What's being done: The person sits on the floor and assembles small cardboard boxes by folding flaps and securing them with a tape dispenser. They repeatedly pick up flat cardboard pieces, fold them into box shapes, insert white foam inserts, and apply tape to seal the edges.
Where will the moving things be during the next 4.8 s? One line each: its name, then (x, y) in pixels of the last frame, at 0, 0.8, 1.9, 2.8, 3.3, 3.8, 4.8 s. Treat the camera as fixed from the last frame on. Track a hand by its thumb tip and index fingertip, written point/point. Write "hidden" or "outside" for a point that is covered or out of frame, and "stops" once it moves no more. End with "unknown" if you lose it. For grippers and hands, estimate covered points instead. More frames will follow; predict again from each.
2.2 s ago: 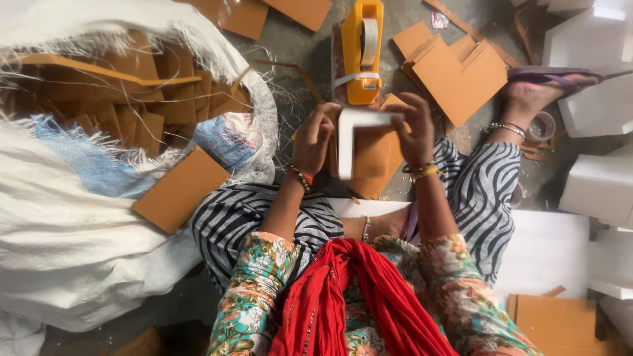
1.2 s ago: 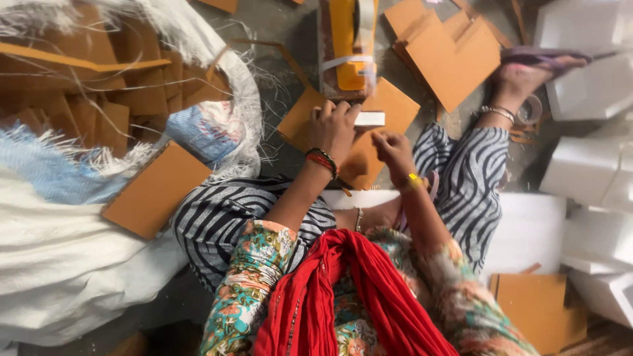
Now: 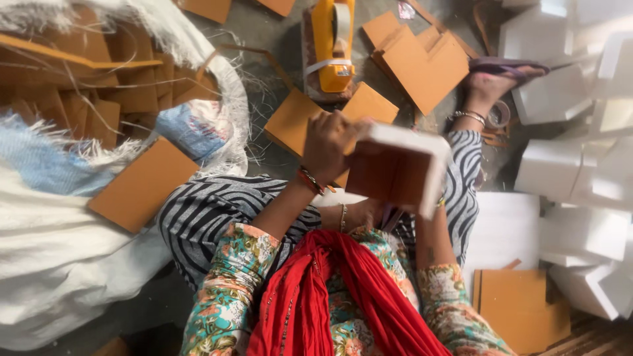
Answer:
cardboard-covered foam corner: (398, 168) (358, 142) (367, 141) hidden hidden hidden hidden
white foam corner insert: hidden hidden hidden outside outside (572, 130) (391, 130)
L-shaped brown cardboard piece: (425, 69) (425, 69) (425, 69) (425, 69) (425, 69) (425, 69) (429, 51)
left hand: (357, 142)/(364, 112) (342, 128)/(338, 109) (355, 144)/(349, 112) (321, 135)/(322, 126) (321, 143)/(322, 136) (303, 126)/(300, 112) (332, 139)/(342, 91)
right hand: (423, 147)/(410, 133) (356, 63)/(358, 67) (378, 77)/(366, 87) outside outside (559, 148)/(555, 147) (419, 90)/(441, 55)

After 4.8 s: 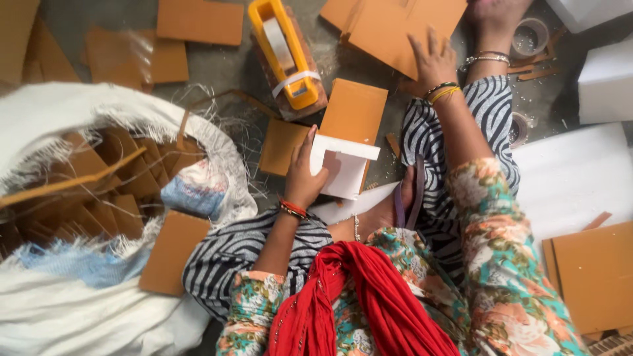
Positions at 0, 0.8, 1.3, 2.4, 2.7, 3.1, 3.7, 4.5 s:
white foam corner insert: (342, 164) (341, 169) (342, 155) (314, 161) (286, 139) (275, 136) (285, 140) (299, 112)
L-shaped brown cardboard piece: (405, 30) (361, 75) (334, 172) (324, 169) (318, 153) (318, 152) (318, 155) (320, 134)
creased L-shaped cardboard piece: (348, 121) (348, 121) (348, 121) (310, 136) (299, 115) hidden hidden hidden
left hand: (322, 169)/(312, 127) (327, 150)/(312, 120) (311, 140)/(311, 120) (304, 166)/(277, 133) (293, 140)/(284, 120) (292, 137)/(284, 119) (283, 150)/(286, 123) (265, 146)/(269, 131)
right hand: (401, 80)/(406, 39) (390, 117)/(375, 95) (347, 191)/(338, 157) (332, 143)/(336, 138) (313, 105)/(306, 111) (310, 109)/(315, 116) (308, 95)/(302, 97) (347, 124)/(352, 107)

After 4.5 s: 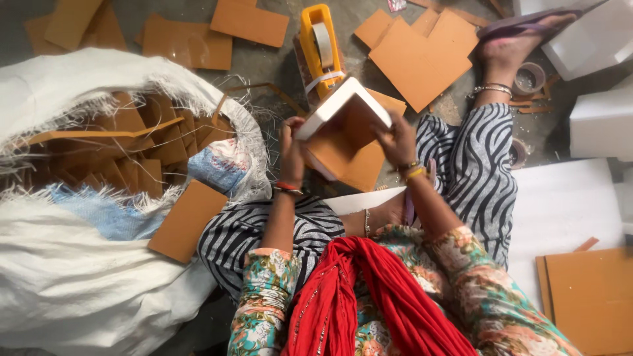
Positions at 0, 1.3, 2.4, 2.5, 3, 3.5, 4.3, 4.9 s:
white foam corner insert: (346, 101) (343, 130) (329, 130) (339, 124) (339, 125) (345, 125) (417, 150) (332, 156)
L-shaped brown cardboard piece: (342, 136) (348, 163) (340, 156) (339, 158) (347, 157) (351, 157) (392, 175) hidden
creased L-shaped cardboard piece: hidden hidden hidden hidden hidden hidden (432, 127) (364, 151)
left hand: (297, 136)/(302, 123) (342, 143)/(340, 120) (318, 128)/(308, 108) (335, 133)/(332, 110) (342, 131)/(338, 114) (340, 141)/(340, 116) (369, 154)/(363, 130) (341, 136)/(325, 120)
right hand: (374, 127)/(381, 113) (352, 137)/(360, 115) (352, 137)/(347, 114) (342, 134)/(339, 116) (353, 114)/(357, 117) (347, 133)/(346, 108) (450, 137)/(425, 124) (337, 75)/(343, 73)

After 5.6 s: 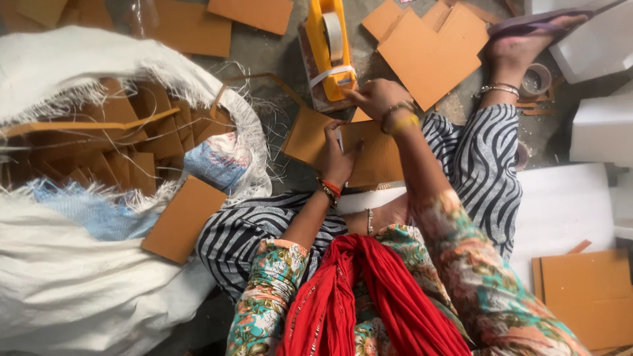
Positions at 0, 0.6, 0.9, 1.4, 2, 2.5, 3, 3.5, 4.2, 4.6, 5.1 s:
white foam corner insert: (341, 144) (393, 157) (434, 204) hidden hidden hidden hidden hidden hidden hidden hidden
creased L-shaped cardboard piece: (372, 154) (414, 180) (463, 235) hidden hidden hidden hidden hidden hidden hidden hidden
white foam corner insert: (601, 131) (601, 131) (601, 131) (601, 131) (620, 151) (501, 39) outside stops
white foam corner insert: hidden hidden hidden hidden hidden (587, 98) (607, 91) (373, 116) (376, 153) (367, 146) (368, 148)
left hand: (361, 142)/(344, 126) (406, 204)/(409, 166) (419, 258)/(440, 221) (317, 155)/(316, 148) (313, 153)/(313, 151) (330, 151)/(330, 149) (321, 152)/(318, 145) (317, 151)/(298, 126) (309, 138)/(293, 115) (354, 147)/(341, 117) (352, 143)/(344, 111)
right hand: (350, 98)/(361, 104) (409, 169)/(411, 134) (448, 190)/(429, 190) (471, 39)/(458, 36) (576, 107)/(581, 110) (555, 82)/(619, 75) (560, 94)/(577, 84) (383, 154)/(384, 139) (392, 146)/(401, 120) (393, 134)/(391, 104) (433, 74)/(434, 68)

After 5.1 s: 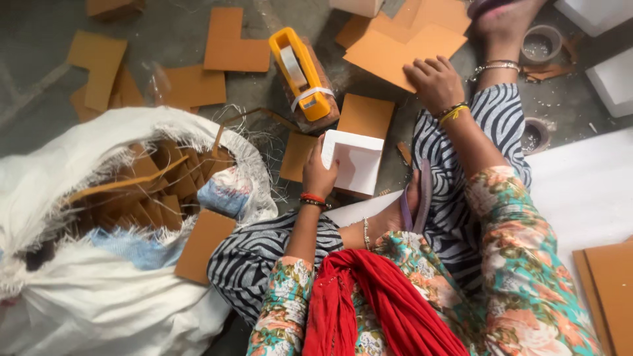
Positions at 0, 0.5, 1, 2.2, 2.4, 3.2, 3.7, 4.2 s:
white foam corner insert: (352, 162) (347, 161) (323, 144) (334, 159) (329, 159) (314, 145) (317, 145) (320, 143)
L-shaped brown cardboard piece: (401, 56) (407, 79) (336, 172) (333, 182) (328, 182) (318, 175) (321, 176) (325, 174)
creased L-shaped cardboard piece: (356, 121) (356, 121) (356, 121) (353, 117) (352, 117) (319, 136) hidden hidden
left hand: (335, 160)/(322, 133) (332, 161)/(316, 132) (320, 155)/(316, 130) (316, 177)/(307, 143) (312, 181)/(301, 145) (311, 146)/(304, 141) (314, 143)/(306, 138) (310, 158)/(310, 137)
right hand: (407, 78)/(406, 71) (415, 91)/(411, 74) (359, 192)/(337, 182) (408, 125)/(404, 133) (396, 101)/(379, 110) (313, 86)/(324, 88) (335, 157)/(348, 168) (335, 140)/(319, 122)

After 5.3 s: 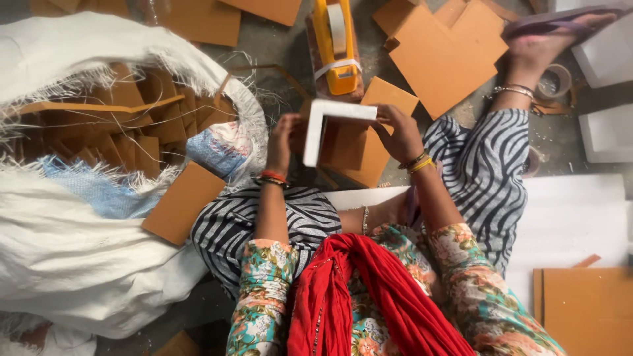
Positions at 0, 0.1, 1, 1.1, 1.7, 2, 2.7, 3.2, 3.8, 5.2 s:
white foam corner insert: (328, 115) (333, 116) (341, 116) (343, 115) (346, 118) (359, 143) (346, 130) (351, 119) (356, 117) (335, 124)
L-shaped brown cardboard piece: (342, 144) (334, 151) (346, 149) (347, 148) (346, 152) (357, 166) (346, 157) (347, 153) (352, 154) hidden
creased L-shaped cardboard piece: hidden (342, 105) hidden hidden hidden (362, 125) hidden hidden hidden (368, 138)
left hand: (288, 116)/(299, 109) (331, 129)/(323, 99) (341, 125)/(336, 106) (342, 125)/(336, 108) (338, 129)/(339, 108) (345, 149)/(355, 131) (341, 137)/(344, 120) (341, 126)/(343, 110) (345, 130)/(348, 107) (343, 121)/(338, 109)
right hand: (371, 126)/(372, 110) (367, 129)/(367, 114) (363, 125)/(368, 134) (359, 129)/(368, 134) (351, 98)/(355, 100) (387, 125)/(377, 119) (367, 137)/(363, 120) (358, 69)/(362, 76) (354, 124)/(353, 100) (351, 58)/(357, 58)

